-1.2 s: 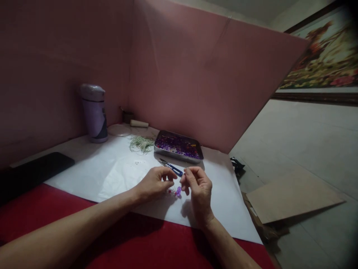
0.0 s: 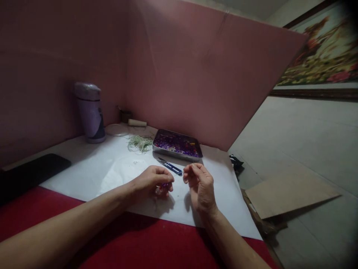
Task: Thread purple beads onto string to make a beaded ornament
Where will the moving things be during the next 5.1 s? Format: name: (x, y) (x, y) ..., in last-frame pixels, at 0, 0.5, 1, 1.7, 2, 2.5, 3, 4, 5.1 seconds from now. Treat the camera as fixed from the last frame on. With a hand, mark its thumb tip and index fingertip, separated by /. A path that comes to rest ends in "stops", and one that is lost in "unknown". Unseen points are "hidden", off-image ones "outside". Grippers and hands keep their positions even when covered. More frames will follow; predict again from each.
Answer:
left hand: (175, 178)/(173, 183) (172, 176)/(168, 181) (171, 176)/(168, 179) (172, 176)/(170, 178) (173, 178)/(170, 181) (172, 178)/(170, 179) (170, 176)/(170, 177) (172, 174)/(169, 177) (169, 180)/(171, 182)
right hand: (193, 165)/(191, 168) (173, 176)/(171, 173) (177, 174)/(177, 179) (174, 174)/(174, 180) (173, 177)/(170, 179) (173, 177)/(171, 181) (173, 176)/(171, 182) (172, 175)/(171, 182) (174, 176)/(172, 177)

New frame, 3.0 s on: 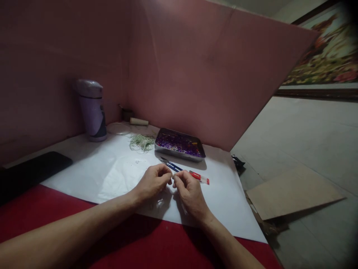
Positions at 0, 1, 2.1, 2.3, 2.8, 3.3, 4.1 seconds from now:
right hand: (176, 176)/(174, 183) (175, 176)/(174, 182) (178, 176)/(175, 178) (179, 174)/(177, 177) (174, 178)/(174, 185) (174, 183)/(172, 189) (177, 176)/(178, 180)

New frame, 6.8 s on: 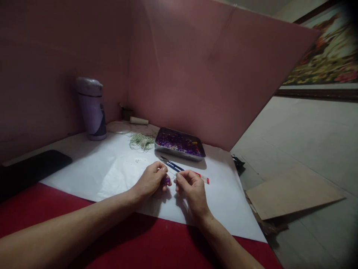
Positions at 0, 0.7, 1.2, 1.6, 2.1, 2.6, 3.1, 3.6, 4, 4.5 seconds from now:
purple beaded ornament on string: (167, 182) (171, 184) (174, 186) (173, 189) (172, 192) stops
left hand: (170, 166)/(167, 172) (168, 170)/(166, 174) (164, 171)/(165, 175) (174, 176)/(177, 175) (174, 179)/(173, 182) (170, 178)/(170, 181) stops
right hand: (177, 174)/(177, 179) (180, 171)/(181, 176) (180, 170)/(182, 175) (176, 173)/(176, 178) (175, 175)/(174, 179) (172, 180)/(170, 182) (173, 182)/(171, 186) (172, 182)/(172, 184) stops

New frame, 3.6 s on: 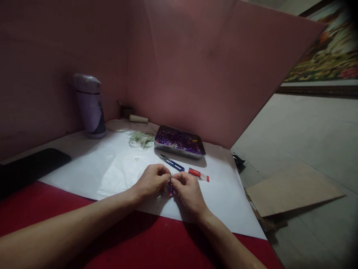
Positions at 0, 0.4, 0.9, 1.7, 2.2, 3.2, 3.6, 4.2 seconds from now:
left hand: (171, 177)/(171, 179) (169, 178)/(170, 179) (171, 177)/(170, 179) (168, 177)/(170, 180) (168, 175)/(170, 177) (167, 177)/(170, 179) (168, 170)/(170, 169) (169, 177)/(173, 172)

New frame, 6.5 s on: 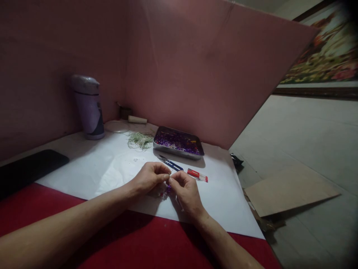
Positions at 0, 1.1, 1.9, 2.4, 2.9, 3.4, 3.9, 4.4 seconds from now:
left hand: (171, 176)/(170, 175) (171, 174)/(169, 175) (172, 177)/(168, 170) (174, 178)/(170, 169) (174, 177)/(169, 168) (173, 177)/(170, 168) (172, 180)/(170, 170) (172, 178)/(169, 168)
right hand: (169, 178)/(171, 183) (179, 172)/(178, 177) (175, 174)/(172, 174) (174, 176)/(172, 182) (173, 176)/(171, 181) (173, 176)/(172, 181) (176, 175)/(170, 177) (173, 176)/(169, 179)

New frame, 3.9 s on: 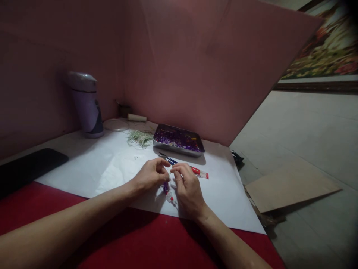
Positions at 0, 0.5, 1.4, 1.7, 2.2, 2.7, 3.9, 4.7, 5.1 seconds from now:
right hand: (176, 172)/(170, 175) (173, 174)/(169, 177) (173, 173)/(173, 179) (172, 175)/(171, 176) (172, 173)/(172, 176) (175, 172)/(173, 174) (172, 175)/(171, 180) (171, 175)/(174, 183) (171, 172)/(173, 179)

